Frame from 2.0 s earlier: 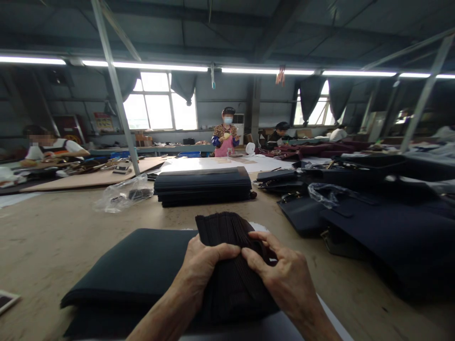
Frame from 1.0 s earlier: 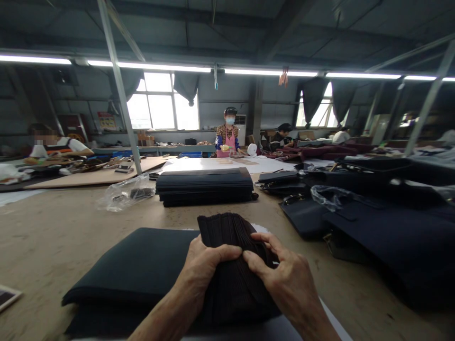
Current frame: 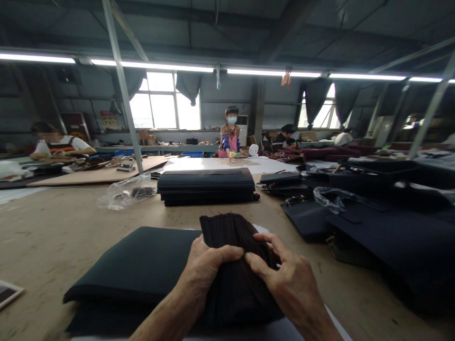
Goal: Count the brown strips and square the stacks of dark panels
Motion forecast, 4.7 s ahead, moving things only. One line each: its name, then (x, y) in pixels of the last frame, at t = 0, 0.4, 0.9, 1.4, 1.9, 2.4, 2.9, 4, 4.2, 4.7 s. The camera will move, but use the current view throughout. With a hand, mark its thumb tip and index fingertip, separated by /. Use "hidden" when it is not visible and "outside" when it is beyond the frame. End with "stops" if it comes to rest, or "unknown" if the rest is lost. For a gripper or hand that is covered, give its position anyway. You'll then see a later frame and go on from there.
right hand: (254, 254)/(255, 240) (249, 252)/(254, 238) (251, 251)/(255, 238) (251, 251)/(255, 238) (255, 251)/(257, 239) (321, 237)/(329, 238) (245, 239)/(246, 238) (247, 249)/(244, 238) (245, 253)/(245, 238) (245, 253)/(245, 239)

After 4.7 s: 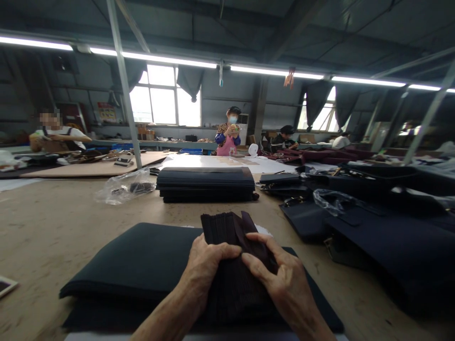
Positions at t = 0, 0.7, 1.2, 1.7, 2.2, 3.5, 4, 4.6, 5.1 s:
right hand: (247, 253)/(247, 239) (256, 252)/(249, 229) (246, 252)/(244, 241) (252, 251)/(241, 238) (248, 253)/(245, 244) (248, 253)/(236, 245) (246, 257)/(242, 248) (243, 257)/(239, 246) (249, 255)/(238, 245)

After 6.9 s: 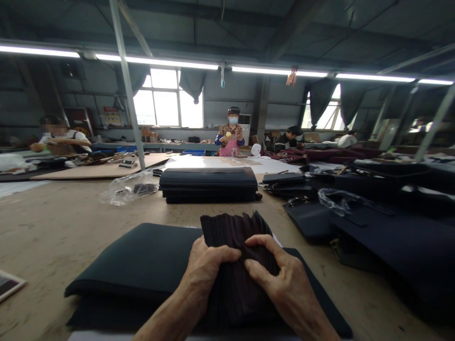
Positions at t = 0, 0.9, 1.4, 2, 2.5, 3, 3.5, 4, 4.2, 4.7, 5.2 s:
bundle of dark brown strips: (239, 267) (232, 267) (231, 267) (230, 269) (230, 268) (231, 269) stops
left hand: (239, 252)/(234, 245) (238, 247)/(233, 244) (231, 249)/(229, 246) (231, 250)/(228, 246) (231, 251)/(230, 245) (230, 250)/(228, 246) stops
right hand: (250, 259)/(247, 247) (243, 255)/(246, 248) (250, 253)/(247, 249) (244, 262)/(245, 245) (252, 260)/(241, 241) (251, 259)/(244, 249) (243, 262)/(243, 252) (253, 260)/(246, 248) (256, 258)/(242, 250) (252, 261)/(245, 250) (241, 265)/(240, 253)

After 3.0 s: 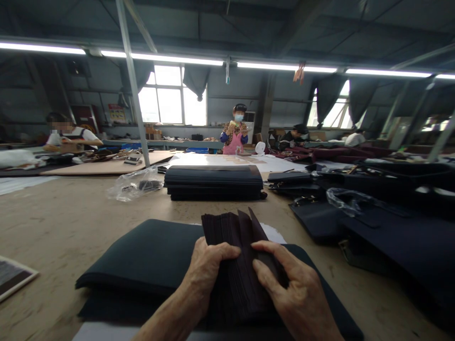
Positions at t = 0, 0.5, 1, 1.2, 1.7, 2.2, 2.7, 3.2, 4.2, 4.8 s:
left hand: (238, 248)/(236, 244) (238, 249)/(230, 242) (238, 251)/(235, 246) (239, 250)/(235, 245) (238, 251)/(235, 245) (237, 250)/(232, 243) (238, 252)/(227, 240) (237, 251)/(232, 244) (236, 250)/(227, 243) (234, 251)/(223, 241)
right hand: (260, 258)/(253, 247) (252, 260)/(252, 250) (262, 258)/(255, 247) (265, 257)/(251, 248) (261, 259)/(254, 248) (249, 263)/(248, 251) (257, 261)/(251, 252) (250, 265)/(247, 251) (254, 261)/(253, 245) (259, 256)/(250, 246)

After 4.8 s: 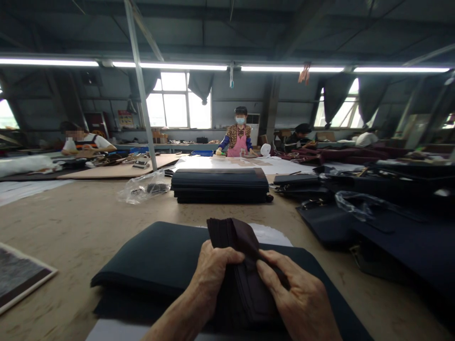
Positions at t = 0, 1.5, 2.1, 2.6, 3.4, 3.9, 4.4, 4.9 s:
left hand: (241, 254)/(230, 244) (234, 254)/(229, 250) (231, 252)/(225, 247) (235, 254)/(228, 248) (236, 254)/(231, 249) (235, 256)/(229, 248) stops
right hand: (266, 260)/(256, 250) (271, 265)/(259, 247) (259, 269)/(257, 251) (267, 265)/(257, 248) (264, 269)/(257, 254) (270, 263)/(258, 248) (257, 273)/(255, 260) (263, 268)/(257, 259)

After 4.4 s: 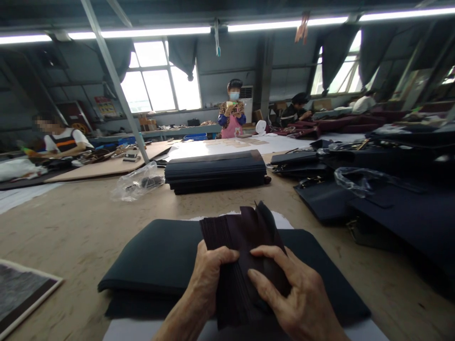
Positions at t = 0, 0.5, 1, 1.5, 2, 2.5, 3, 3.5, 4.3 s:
left hand: (237, 252)/(229, 245) (237, 254)/(229, 246) (238, 254)/(230, 243) (238, 255)/(232, 245) (238, 254)/(232, 243) (240, 254)/(235, 245) (239, 257)/(236, 245) (249, 251)/(244, 240) (240, 251)/(232, 241)
right hand: (258, 268)/(256, 255) (265, 263)/(258, 254) (268, 261)/(261, 255) (270, 258)/(263, 253) (271, 258)/(264, 253) (262, 263)/(262, 255) (261, 266)/(262, 255) (255, 274)/(263, 252) (261, 264)/(262, 251)

